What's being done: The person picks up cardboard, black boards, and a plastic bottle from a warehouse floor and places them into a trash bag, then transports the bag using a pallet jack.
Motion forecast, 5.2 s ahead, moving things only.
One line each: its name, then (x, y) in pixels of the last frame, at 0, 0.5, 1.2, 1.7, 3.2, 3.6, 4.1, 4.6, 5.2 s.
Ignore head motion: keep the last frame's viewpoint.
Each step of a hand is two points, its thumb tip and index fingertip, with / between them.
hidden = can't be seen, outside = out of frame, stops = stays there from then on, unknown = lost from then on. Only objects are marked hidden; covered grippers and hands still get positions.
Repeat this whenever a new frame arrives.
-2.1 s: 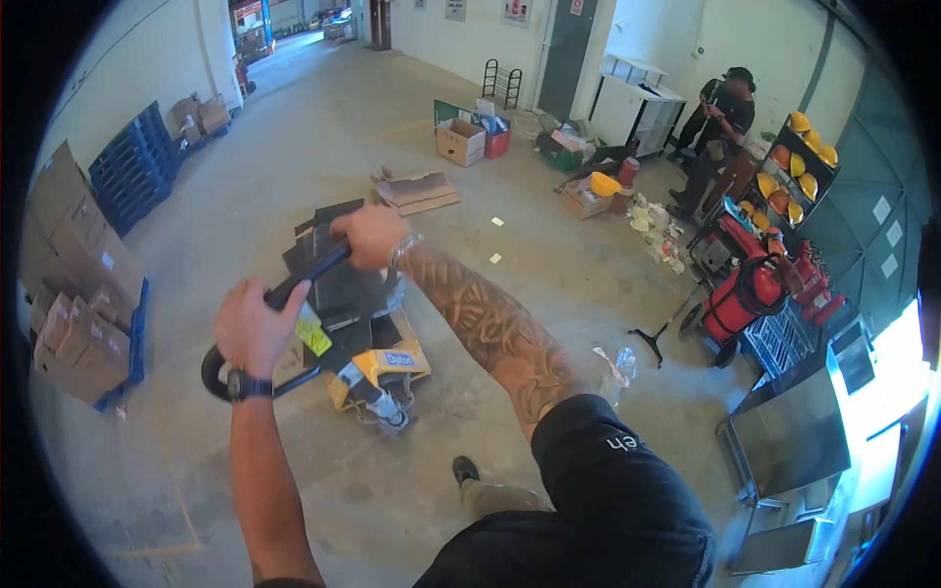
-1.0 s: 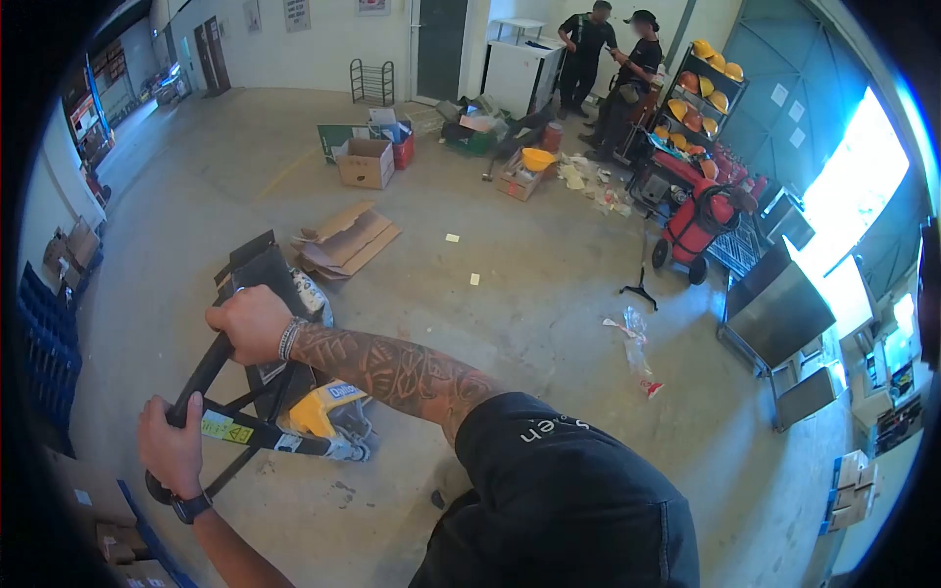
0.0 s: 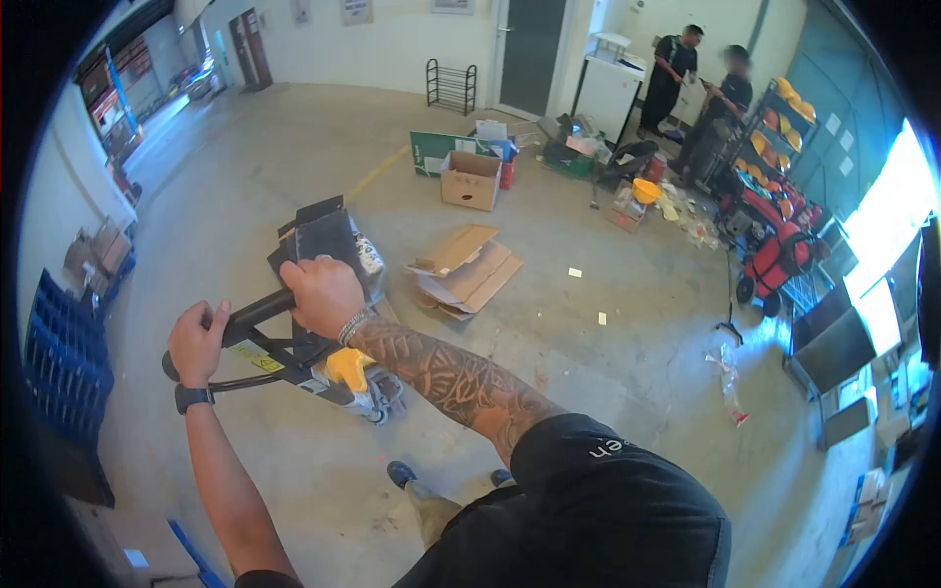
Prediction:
yellow pallet jack loaded with black boards: (346, 367) (275, 297) (303, 266) (349, 229) (338, 262) stops
left hand: (227, 306)/(209, 331) (232, 299)/(219, 312) (314, 382)/(299, 378) (271, 277)/(260, 274) (486, 164)/(484, 159) (497, 182)/(488, 185) (524, 202)/(518, 209) (539, 130)/(533, 134) (651, 288)/(655, 297)
right hand: (301, 302)/(300, 286) (287, 308)/(286, 293) (354, 392)/(361, 373) (613, 258)/(625, 225) (653, 102)/(668, 99) (614, 190)/(622, 191) (606, 162)/(607, 163) (656, 233)/(651, 235) (565, 142)/(565, 145)

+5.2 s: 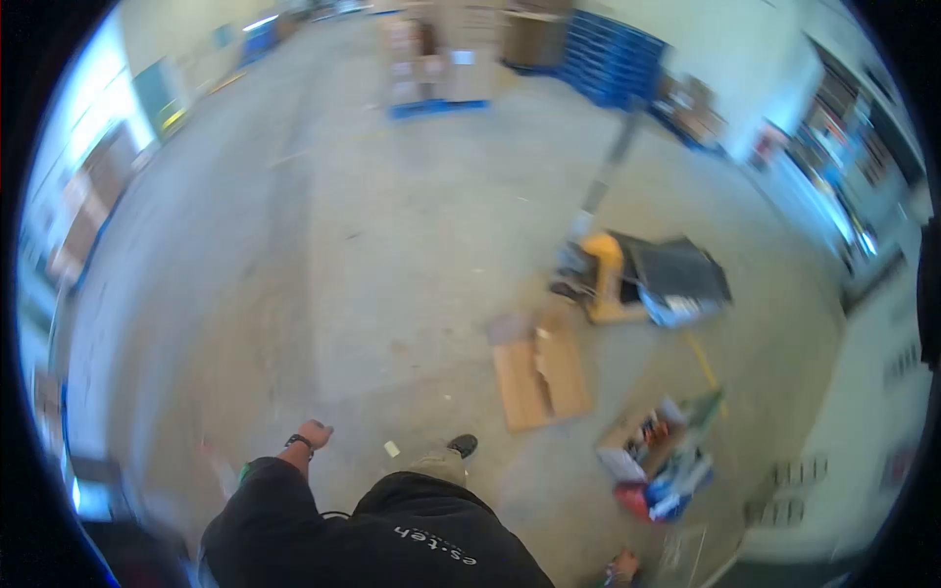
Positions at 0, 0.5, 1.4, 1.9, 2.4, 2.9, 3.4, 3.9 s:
left hand: (335, 427)/(326, 434) (347, 423)/(351, 433) (409, 230)/(401, 238) (433, 199)/(426, 207) (447, 181)/(439, 190) (457, 186)/(449, 195) (454, 240)/(458, 244) (509, 334)/(509, 331)
right hand: (625, 543)/(621, 546) (476, 380)/(482, 376) (552, 241)/(559, 245) (537, 270)/(546, 282) (523, 231)/(532, 242) (486, 297)/(490, 314) (416, 358)/(407, 369) (396, 437)/(390, 445)

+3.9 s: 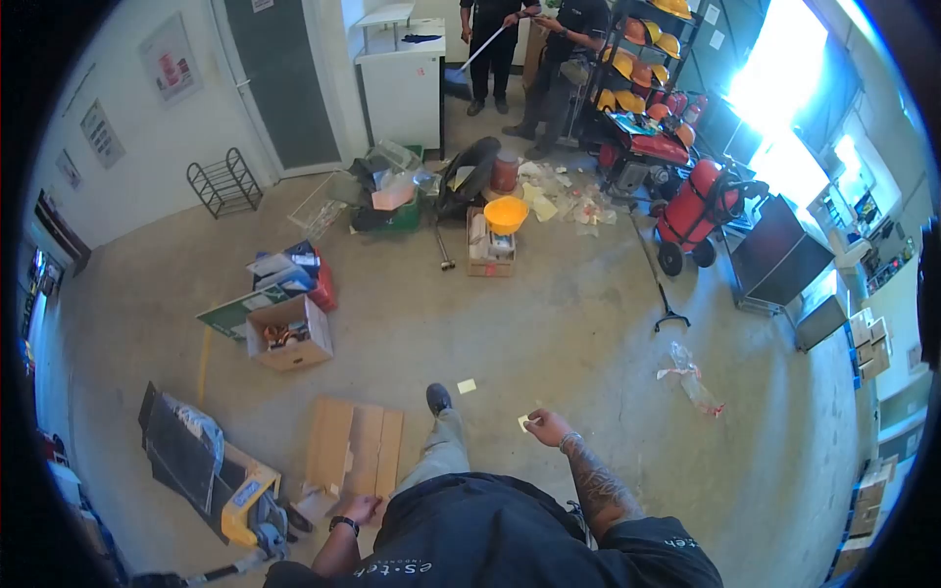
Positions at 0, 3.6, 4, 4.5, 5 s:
black trash bag: (468, 176) (463, 126) (456, 114) stops
left hand: (378, 498)/(376, 502) (439, 134)/(440, 131) (432, 123)/(432, 122) stops
right hand: (525, 424)/(531, 418) (489, 218)/(493, 229) (485, 219)/(490, 231) (485, 204)/(491, 215) (492, 211)/(499, 220)

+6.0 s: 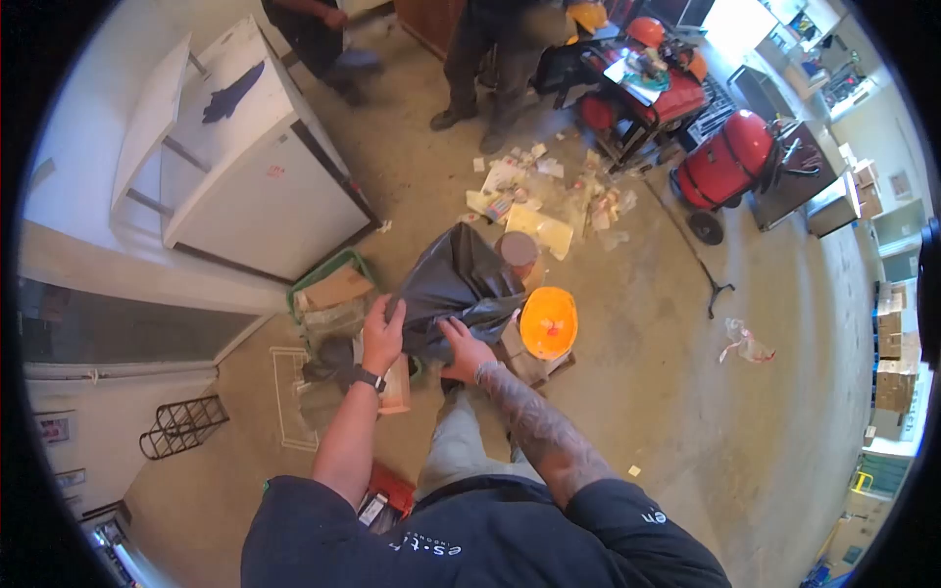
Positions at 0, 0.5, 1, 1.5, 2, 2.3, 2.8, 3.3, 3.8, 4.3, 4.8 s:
black trash bag: (456, 291) (447, 310) (451, 310) (434, 319) (429, 320) (430, 298) (433, 305) (460, 335) stops
left hand: (402, 306)/(400, 301) (386, 324)/(381, 320) (403, 341)/(394, 334) (365, 311)/(368, 320) (370, 272)/(365, 275) (374, 252)/(371, 247) (358, 278)/(345, 254) (393, 425)/(389, 426) (495, 507)/(484, 502) (484, 512)/(474, 508) (488, 498)/(479, 495)
right hand: (443, 366)/(444, 324) (441, 365)/(437, 332) (422, 329)/(427, 293) (430, 351)/(442, 346) (463, 394)/(459, 389) (455, 374)/(451, 364) (456, 384)/(450, 374) (548, 395)/(554, 388) (614, 425)/(612, 410) (617, 441)/(615, 425) (615, 450)/(613, 432)

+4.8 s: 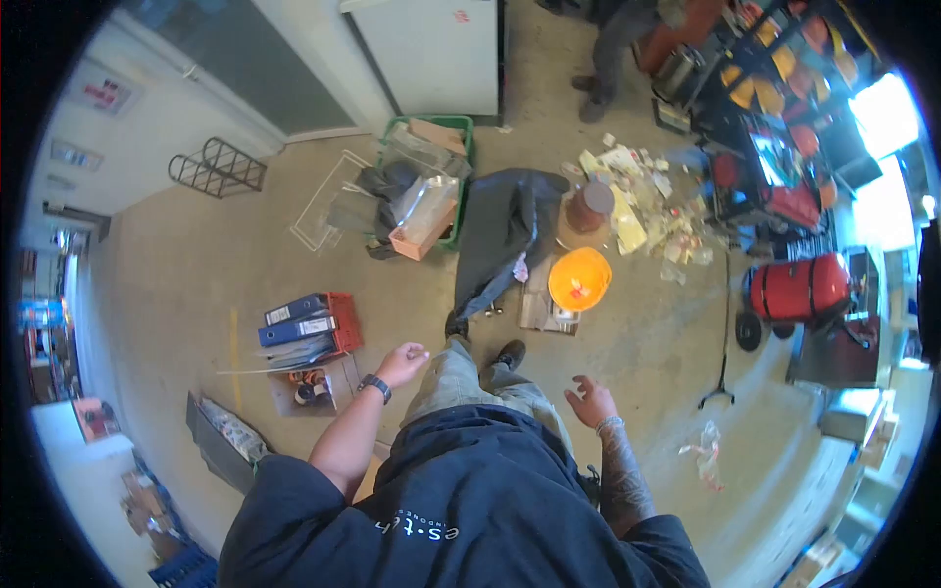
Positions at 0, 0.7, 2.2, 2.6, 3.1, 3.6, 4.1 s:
left hand: (426, 356)/(420, 351) (441, 383)/(438, 383) (385, 237)/(379, 219) (377, 312)/(382, 308) (335, 318)/(347, 334) (366, 305)/(371, 300) (418, 385)/(417, 381)
right hand: (566, 394)/(574, 381) (545, 406)/(546, 396) (460, 373)/(483, 365) (456, 369)/(476, 362) (439, 388)/(445, 382) (462, 375)/(478, 377) (570, 380)/(578, 367)

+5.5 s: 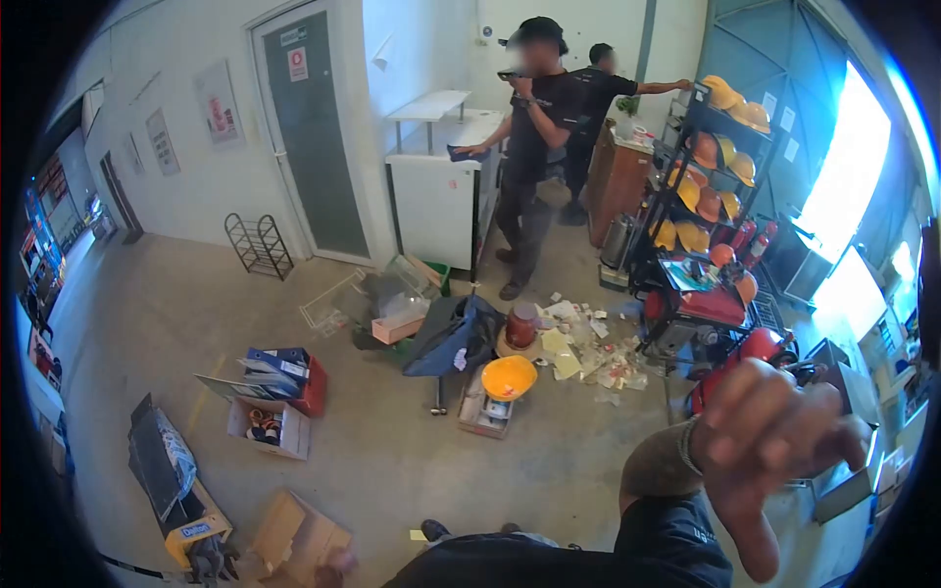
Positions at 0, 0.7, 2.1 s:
left hand: (353, 550)/(351, 555) outside outside

